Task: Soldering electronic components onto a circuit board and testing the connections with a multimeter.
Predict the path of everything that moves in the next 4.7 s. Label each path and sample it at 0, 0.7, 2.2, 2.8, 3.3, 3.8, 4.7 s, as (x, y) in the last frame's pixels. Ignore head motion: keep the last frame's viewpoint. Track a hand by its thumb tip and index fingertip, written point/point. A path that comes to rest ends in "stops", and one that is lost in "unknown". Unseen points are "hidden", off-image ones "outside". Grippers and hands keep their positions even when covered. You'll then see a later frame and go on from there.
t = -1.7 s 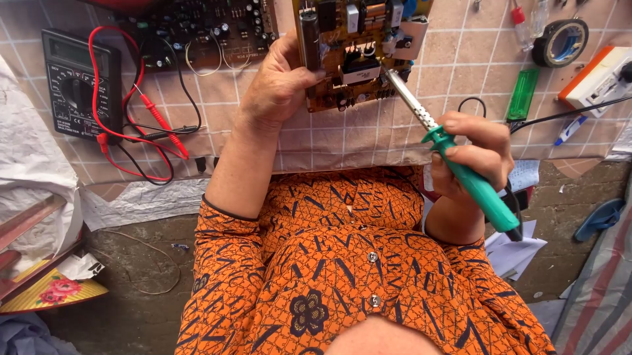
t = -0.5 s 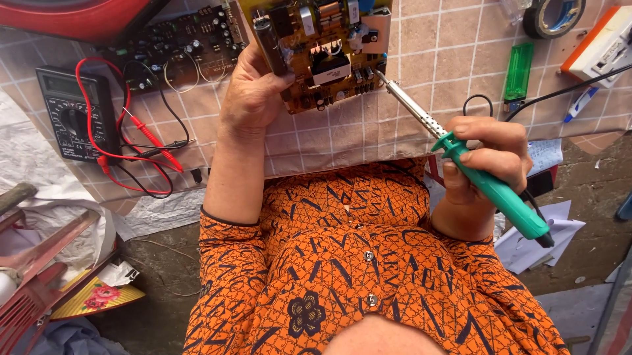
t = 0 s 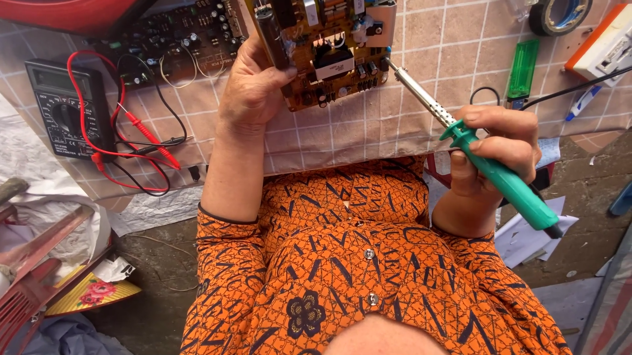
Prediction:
green soldering iron: (472, 148) (454, 145) (446, 152) (445, 156) (443, 156) (451, 139) (452, 167)
right hand: (460, 152)/(474, 149) (439, 147)/(454, 139) (427, 153)/(442, 147) (427, 156)/(441, 150) (426, 152)/(441, 149) (437, 138)/(481, 125) (436, 160)/(459, 156)

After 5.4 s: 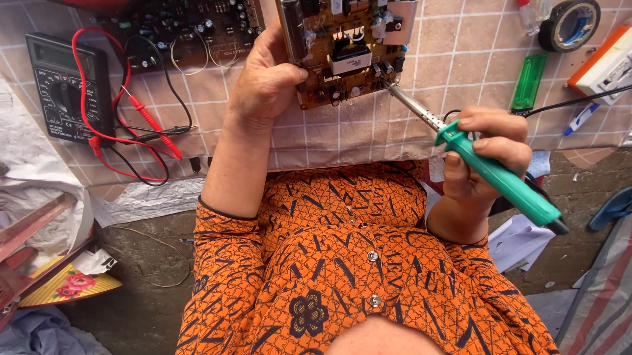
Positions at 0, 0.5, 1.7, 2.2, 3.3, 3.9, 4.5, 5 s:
green soldering iron: (472, 156) (457, 157) (516, 73) (514, 54) (514, 66) (499, 95) (457, 156) (428, 171)
yellow-brown power supply circuit board: (348, 37) (347, 41) (344, 37) (339, 33) (330, 34) (336, 40) (338, 42) (337, 35)
left hand: (305, 75)/(310, 17) (306, 78)/(310, 16) (303, 68)/(307, 17) (294, 69)/(295, 10) (294, 62)/(289, 37) (301, 63)/(296, 35) (309, 65)/(302, 29) (309, 66)/(305, 20)
right hand: (456, 152)/(478, 148) (441, 153)/(459, 149) (515, 71)/(530, 58) (516, 53)/(527, 37) (521, 62)/(516, 54) (509, 96)/(511, 87) (439, 156)/(460, 144) (406, 167)/(428, 156)

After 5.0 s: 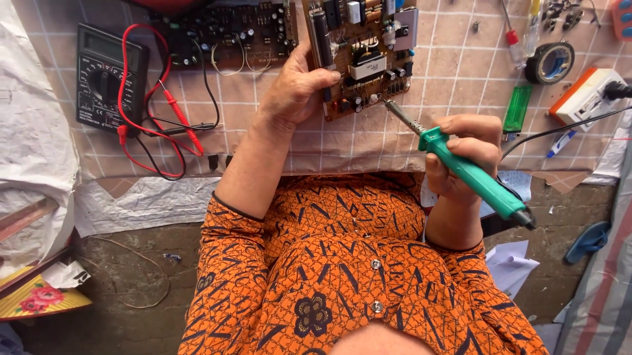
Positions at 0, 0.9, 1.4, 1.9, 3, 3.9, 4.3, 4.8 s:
green soldering iron: (454, 160) (500, 135) (468, 124) (474, 112) (538, 86) (542, 76) (540, 76) (545, 75)
yellow-brown power supply circuit board: (365, 51) (378, 45) (372, 55) (380, 74) (372, 66) (367, 63) (372, 62) (376, 61)
left hand: (339, 76)/(338, 37) (347, 78)/(354, 34) (342, 77)/(357, 50) (349, 91)/(358, 32) (340, 83)/(342, 43) (335, 82)/(337, 41) (338, 82)/(342, 38) (341, 82)/(347, 35)
right hand: (434, 156)/(454, 147) (510, 144)/(520, 150) (493, 136)/(496, 125) (500, 125)/(493, 118) (546, 80)/(547, 76) (556, 73)/(557, 68) (556, 74)/(559, 66) (560, 77)/(563, 70)

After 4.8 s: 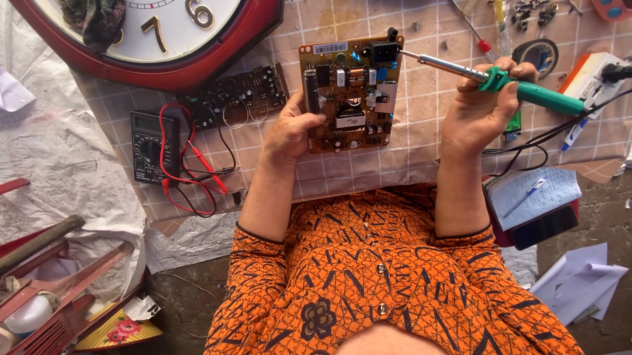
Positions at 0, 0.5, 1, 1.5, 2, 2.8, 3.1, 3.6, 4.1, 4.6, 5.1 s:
green soldering iron: (500, 82) (485, 91) (505, 134) (457, 155) (446, 143) (476, 177) (414, 184) (358, 168) (341, 170) (353, 165) (372, 191)
yellow-brown power supply circuit board: (352, 96) (354, 96) (352, 99) (349, 101) (351, 101) (348, 101) (344, 97) (342, 96) (347, 96) (339, 99) (347, 101)
left hand: (324, 118)/(323, 79) (325, 119)/(322, 80) (325, 126)/(324, 90) (323, 128)/(324, 93) (325, 127)/(325, 93) (322, 128)/(324, 92) (322, 125)/(322, 88) (318, 128)/(321, 99) (332, 130)/(323, 108) (330, 130)/(319, 111) (323, 130)/(329, 103)
right hand: (512, 82)/(515, 75) (501, 88)/(503, 80) (507, 130)/(525, 121) (455, 148)/(473, 143) (435, 133)/(450, 127) (477, 183)/(510, 168) (426, 196)/(446, 177) (366, 180)/(380, 171) (344, 176)/(358, 168) (342, 179)/(378, 153) (382, 196)/(412, 187)

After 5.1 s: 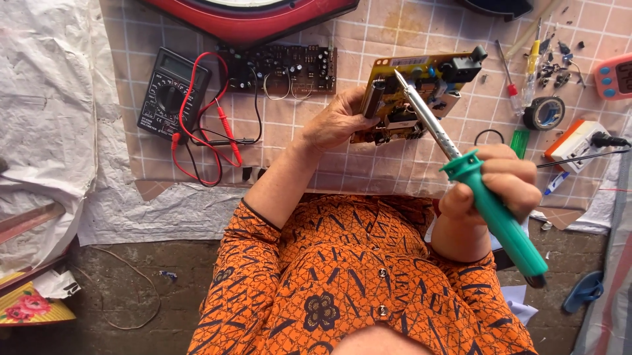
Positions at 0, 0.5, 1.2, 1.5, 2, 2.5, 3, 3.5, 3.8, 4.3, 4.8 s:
green soldering iron: (470, 177) (431, 142) (464, 174) (615, 127) (531, 92) (524, 86) stops
yellow-brown power supply circuit board: (413, 97) (412, 97) (416, 101) (394, 75) (390, 83) (392, 95) (400, 97) (394, 106) stops
left hand: (379, 119)/(392, 94) (388, 121)/(388, 99) (390, 123)/(387, 118) (368, 103)/(369, 74) (368, 106)/(367, 75) (372, 103)/(365, 73) (382, 104)/(367, 77) (343, 142)/(341, 113) (372, 150)/(364, 112) (334, 101)/(346, 84) (309, 100)/(306, 68)
right hand: (466, 186)/(492, 184) (417, 151)/(443, 152) (447, 199)/(472, 204) (618, 141)/outside (534, 121)/(523, 100) (456, 150)/(462, 131) (516, 158)/(512, 141) (423, 114)/(433, 90) (422, 116)/(425, 111) (427, 110)/(422, 107) (432, 113)/(424, 109)

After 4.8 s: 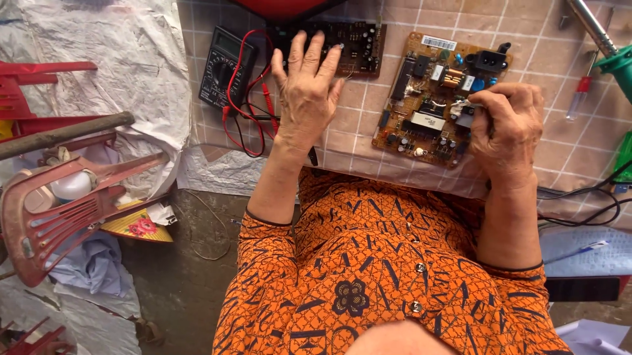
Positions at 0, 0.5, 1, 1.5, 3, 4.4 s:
red multimeter probe: (270, 105) (270, 105) (270, 105) (270, 105) (326, 161) (384, 103)
black multimeter probe: (263, 117) (263, 117) (263, 117) hidden (458, 189) (520, 129)
left hand: (342, 81)/(337, 46) (209, 68)/(211, 59) (238, 83)/(237, 80) (287, 110)/(267, 93) (325, 178)/(325, 140) (379, 107)/(382, 97)
right hand: (484, 103)/(472, 98) (485, 102)/(471, 95) (484, 103)/(470, 96) (482, 101)/(470, 94) (413, 189)/(413, 179) (567, 159)/(542, 151)

